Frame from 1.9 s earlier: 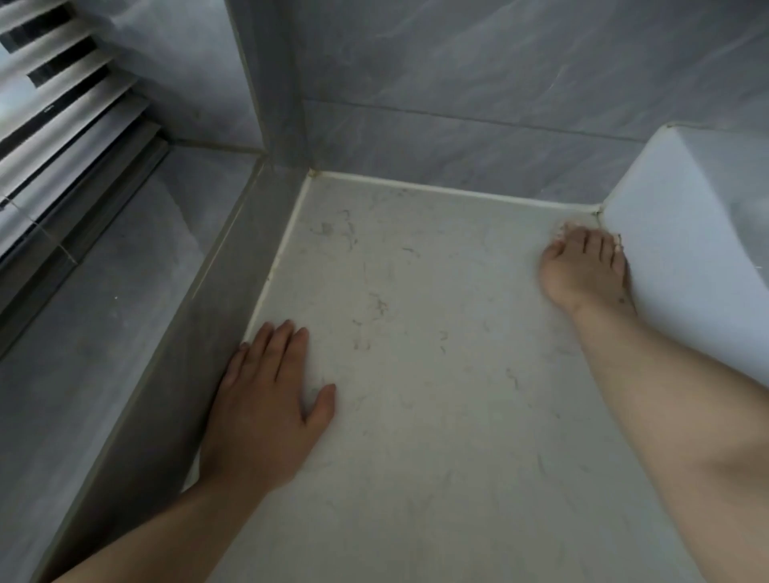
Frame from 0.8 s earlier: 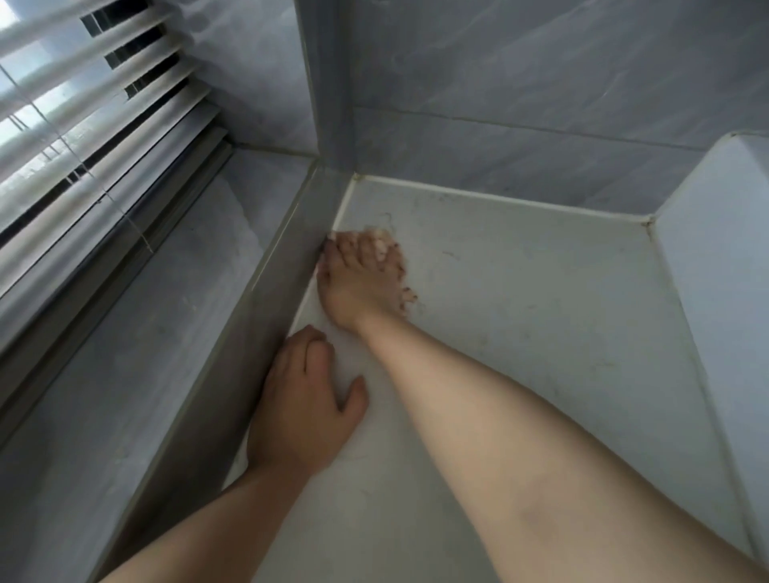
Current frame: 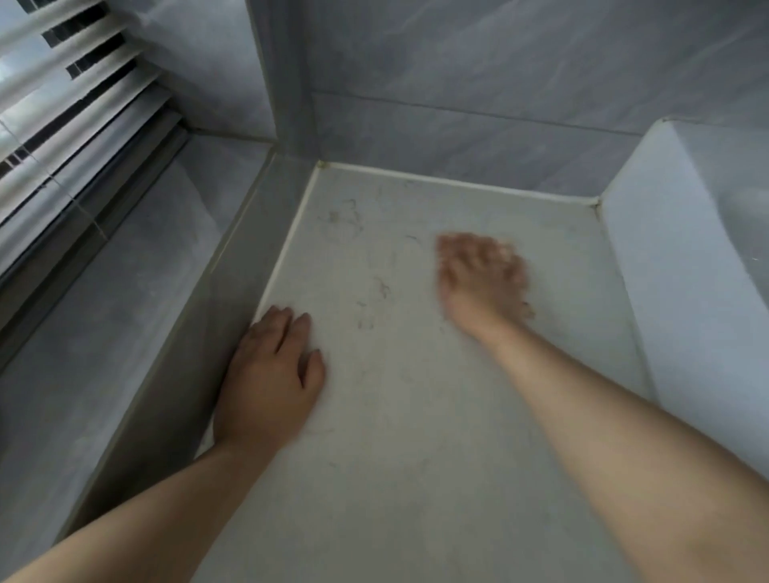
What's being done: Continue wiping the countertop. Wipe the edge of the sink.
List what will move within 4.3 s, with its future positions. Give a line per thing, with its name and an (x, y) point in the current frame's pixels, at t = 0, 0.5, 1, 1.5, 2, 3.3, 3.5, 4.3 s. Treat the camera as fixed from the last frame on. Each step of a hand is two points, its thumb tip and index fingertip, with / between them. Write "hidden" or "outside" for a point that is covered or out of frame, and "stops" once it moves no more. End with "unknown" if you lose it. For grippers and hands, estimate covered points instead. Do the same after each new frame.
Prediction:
pink patterned cleaning cloth: (484, 267) (400, 335) (474, 392) (471, 471) (414, 532) (482, 380) (397, 513) outside
left hand: (312, 349)/(297, 324) (306, 343)/(297, 322) (300, 347)/(290, 327) (290, 466)/(280, 422) (273, 515)/(266, 465) (269, 515)/(268, 464) (275, 519)/(276, 475) outside
right hand: (460, 267)/(460, 238) (359, 357)/(349, 317) (441, 427)/(430, 385) (430, 536)/(405, 475) outside/(339, 538) (429, 388)/(428, 345) (361, 580)/(339, 517) outside

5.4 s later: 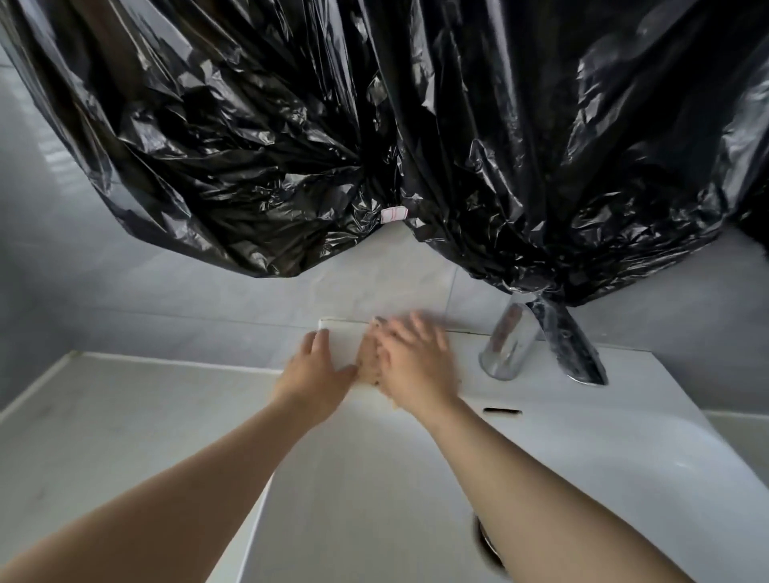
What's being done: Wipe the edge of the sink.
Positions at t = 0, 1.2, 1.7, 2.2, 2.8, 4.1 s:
pink patterned cleaning cloth: (379, 358) (352, 354) (389, 360) (499, 392) (546, 372) (555, 380)
left hand: (352, 359)/(325, 336) (332, 409)/(309, 389) (327, 408)/(308, 387) (362, 402)/(386, 350) (509, 433)/(478, 357) (495, 440)/(475, 356)
right hand: (382, 342)/(374, 326) (343, 349)/(345, 326) (369, 352)/(372, 320) (487, 401)/(478, 378) (521, 364)/(517, 324) (536, 374)/(519, 341)

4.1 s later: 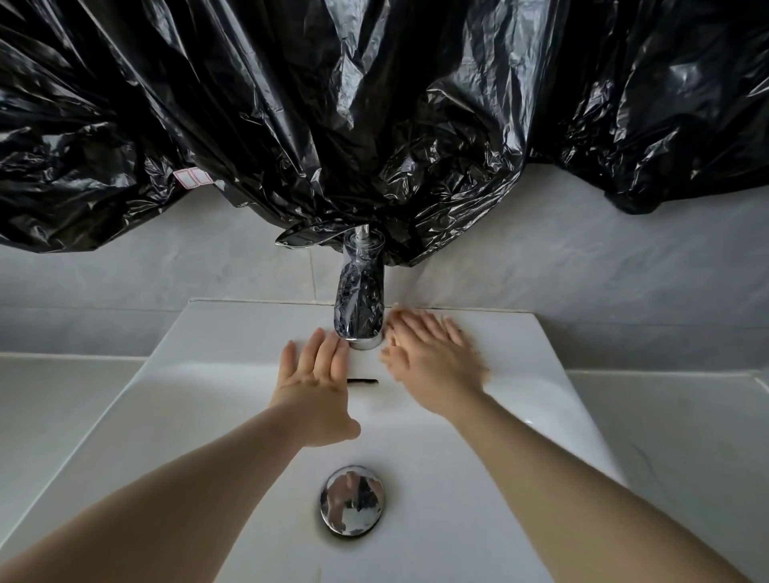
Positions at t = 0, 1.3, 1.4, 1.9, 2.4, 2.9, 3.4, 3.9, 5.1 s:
pink patterned cleaning cloth: (421, 346) (545, 387) (561, 405) (596, 455) (560, 360) (570, 381) (586, 420) (574, 408) (577, 420)
left hand: (355, 412)/(340, 327) (353, 419)/(349, 344) (371, 433)/(355, 384) (510, 365)/(504, 331) (530, 342)/(510, 318) (531, 344)/(512, 314) (528, 345)/(512, 316) (531, 343)/(510, 318) (569, 463)/(531, 412)
right hand: (393, 340)/(391, 310) (546, 376)/(546, 386) (559, 382)/(550, 396) (587, 398)/(568, 422) (564, 341)/(538, 328) (573, 364)/(553, 341) (581, 378)/(542, 361) (569, 380)/(529, 378) (583, 395)/(547, 376)

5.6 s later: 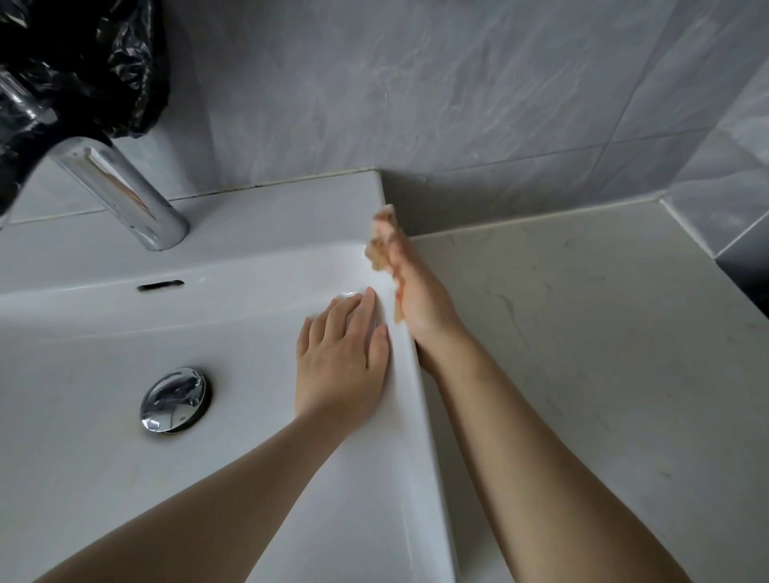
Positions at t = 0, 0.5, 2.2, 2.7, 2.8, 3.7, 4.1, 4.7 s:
pink patterned cleaning cloth: (384, 257) (409, 304) (424, 363) (405, 365) (412, 391) (428, 394) (421, 366) outside
left hand: (378, 331)/(368, 285) (376, 328)/(368, 291) (385, 370)/(378, 323) (379, 372)/(380, 327) (378, 373)/(380, 328) (387, 380)/(380, 341) (392, 389)/(392, 352) (425, 511)/(412, 433)
right hand: (394, 259)/(368, 241) (411, 286)/(359, 311) (408, 332)/(391, 313) (392, 359)/(400, 303) (390, 376)/(377, 332) (429, 395)/(372, 387) (428, 363)/(374, 371) (449, 486)/(382, 486)

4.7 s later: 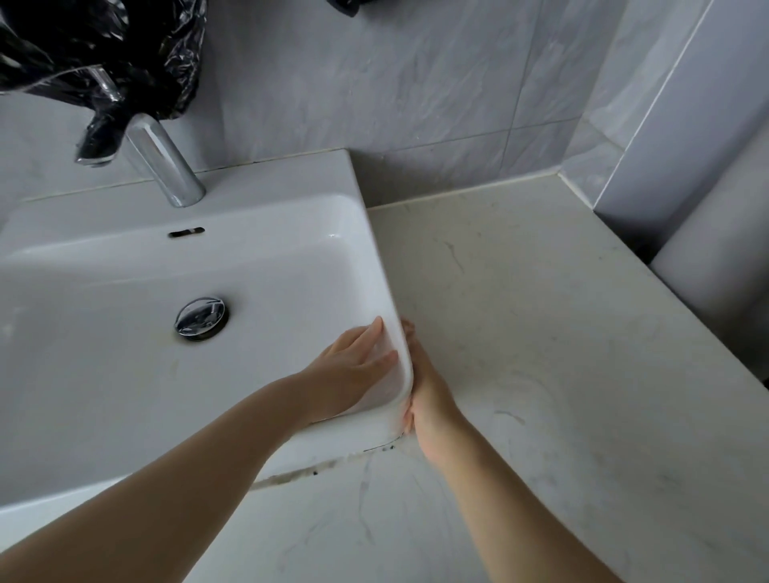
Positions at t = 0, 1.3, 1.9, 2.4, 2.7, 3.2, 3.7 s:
pink patterned cleaning cloth: (408, 391) (384, 424) (388, 405) (370, 420) (339, 432) (361, 429) (377, 416)
left hand: (392, 346)/(382, 313) (379, 375)/(394, 376) (320, 411)/(336, 416) (193, 449)/(225, 439) (192, 449)/(219, 444) (163, 466)/(199, 451) (183, 453)/(197, 459)
right hand: (404, 321)/(362, 329) (408, 371)/(401, 348) (418, 363)/(408, 337) (389, 375)/(408, 368) (338, 382)/(389, 383) (382, 370)/(397, 371) (393, 399)/(413, 394)

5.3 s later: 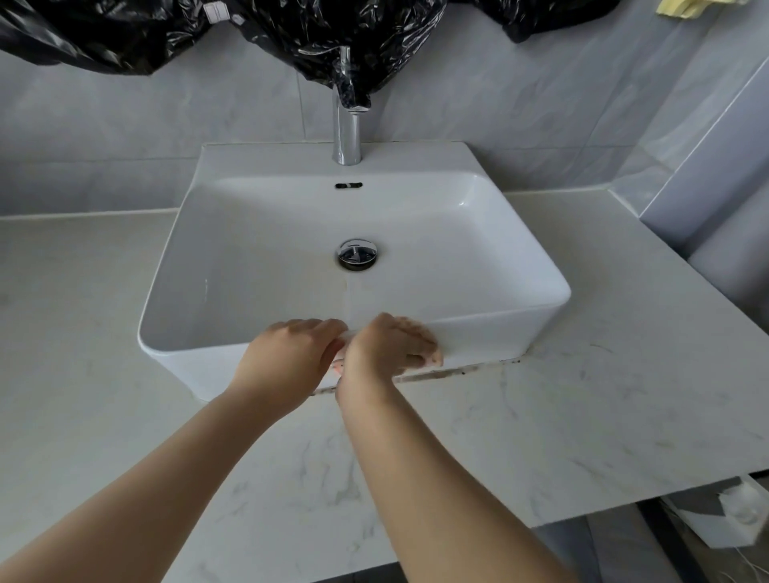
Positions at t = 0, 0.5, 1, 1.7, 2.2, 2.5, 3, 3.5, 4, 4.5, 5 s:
pink patterned cleaning cloth: hidden hidden (379, 351) (412, 340) (400, 344) (288, 353) (309, 355) (355, 371) (177, 382) (113, 381) (230, 390)
left hand: (338, 335)/(335, 344) (291, 342)/(288, 345) (280, 347)/(278, 343) (237, 352)/(224, 353) (195, 358)/(194, 350) (195, 358)/(194, 348) (197, 358)/(194, 348) (194, 359)/(193, 347) (113, 375)/(133, 378) (45, 385)/(66, 378) (207, 390)/(222, 374)

